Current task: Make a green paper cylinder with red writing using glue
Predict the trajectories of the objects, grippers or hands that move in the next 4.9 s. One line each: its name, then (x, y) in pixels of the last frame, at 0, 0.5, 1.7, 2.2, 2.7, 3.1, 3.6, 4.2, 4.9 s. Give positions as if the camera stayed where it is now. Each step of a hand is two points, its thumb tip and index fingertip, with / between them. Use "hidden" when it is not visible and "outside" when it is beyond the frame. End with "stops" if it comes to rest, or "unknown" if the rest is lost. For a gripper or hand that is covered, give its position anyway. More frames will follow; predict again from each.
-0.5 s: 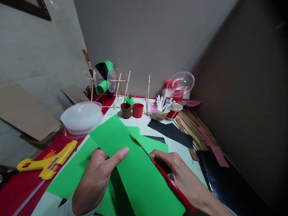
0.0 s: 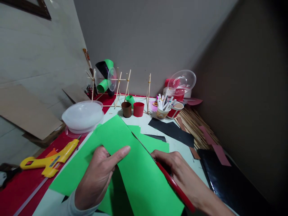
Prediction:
green paper strip: (136, 168) (137, 169) (138, 175) (141, 177) (141, 177) (142, 176) (145, 178) (142, 176) (142, 178)
left hand: (136, 148)/(119, 160) (138, 150)/(120, 157) (137, 148)/(129, 149) (141, 151)/(133, 156) (140, 155)/(128, 158) (140, 153)/(128, 157) (131, 144)/(123, 153) (136, 146)/(116, 162) (135, 147)/(116, 160)
right hand: (151, 164)/(153, 174) (150, 165)/(150, 171) (148, 178)/(144, 163) (149, 181)/(145, 163) (150, 169)/(148, 165) (150, 167)/(153, 171) (145, 170)/(155, 174) (150, 167)/(151, 167) (149, 164)/(154, 171)

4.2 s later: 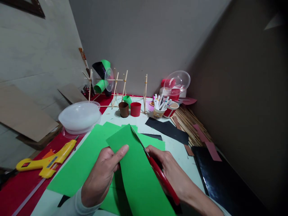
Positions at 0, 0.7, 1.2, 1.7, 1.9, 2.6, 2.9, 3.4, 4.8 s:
green paper strip: (138, 173) (138, 174) (140, 175) (141, 177) (140, 176) (142, 176) (142, 177) (133, 168) (126, 146)
red-handled scissors: (151, 160) (151, 160) (156, 150) (152, 160) (152, 160) (152, 159) (152, 159) (165, 139) (175, 152)
left hand: (132, 144)/(113, 161) (131, 146)/(113, 159) (131, 147)/(115, 155) (132, 149)/(114, 159) (133, 150)/(115, 161) (133, 149)/(115, 162) (134, 150)/(116, 162) (122, 141)/(118, 142) (127, 125)/(128, 124)
right hand: (146, 164)/(148, 164) (145, 161)/(150, 168) (141, 154)/(149, 153) (144, 166)/(142, 157) (145, 165)/(142, 158) (145, 159)/(147, 163) (147, 160)/(148, 166) (153, 140)/(159, 143) (133, 168)/(132, 148)

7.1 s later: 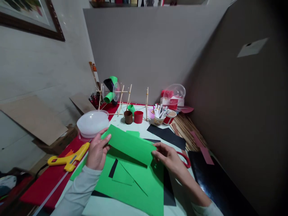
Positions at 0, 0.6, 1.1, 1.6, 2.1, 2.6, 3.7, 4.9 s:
green paper strip: (130, 146) (140, 156) (140, 156) (136, 155) (141, 154) (141, 153) hidden hidden
white marker with red tip: hidden hidden hidden hidden hidden hidden (165, 112) (163, 120)
left hand: (114, 133)/(110, 129) (119, 153)/(116, 144) (135, 185)/(141, 171) (129, 183)/(139, 171) (133, 190)/(141, 169) (135, 193)/(141, 170) unknown
right hand: (152, 151)/(151, 149) (161, 153)/(160, 155) (161, 157)/(160, 155) (161, 155)/(159, 152) (186, 148)/(181, 144) (198, 143)/(202, 141) (165, 115)/(167, 112) (177, 111)/(176, 114)

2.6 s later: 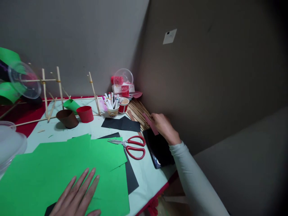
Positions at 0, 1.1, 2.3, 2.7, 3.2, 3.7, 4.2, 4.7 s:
green paper strip: (94, 161) hidden hidden (93, 171) stops
white marker with red tip: hidden (117, 101) (111, 113) (97, 148) (96, 149) (102, 148) (103, 146) (120, 129)
white marker cap: hidden hidden (94, 125) (79, 170) (78, 173) (88, 172) (90, 169) (85, 170)
right hand: (148, 123)/(150, 120) (118, 105)/(120, 101) (123, 99)/(124, 103) (108, 128)/(110, 131) (94, 144)/(94, 147) (99, 141)/(99, 147) (102, 138)/(101, 144) (119, 122)/(119, 125)

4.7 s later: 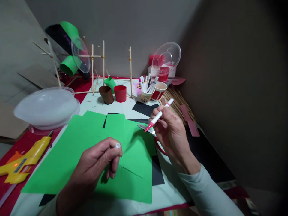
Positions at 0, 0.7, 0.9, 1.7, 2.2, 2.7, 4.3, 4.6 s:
green paper strip: (128, 147) (128, 147) (128, 147) (128, 147) (123, 146) (120, 144) hidden hidden
white marker with red tip: (159, 116) (136, 144) (127, 143) (127, 144) (166, 120) (130, 140) (120, 155) (118, 154)
white marker cap: (118, 146) (112, 151) (105, 152) (102, 154) (187, 131) (144, 143) (131, 158) (129, 154)
left hand: (119, 146)/(119, 160) (115, 150)/(116, 150) (110, 152)/(108, 154) (107, 151)/(109, 153) (107, 168)/(118, 164) (111, 168)/(118, 173) unknown
right hand: (161, 106)/(158, 111) (142, 136)/(131, 136) (133, 141)/(121, 137) (131, 143)/(121, 139) (163, 114)/(162, 118) (125, 138)/(125, 140) (112, 153)/(110, 153) (108, 155)/(109, 156)

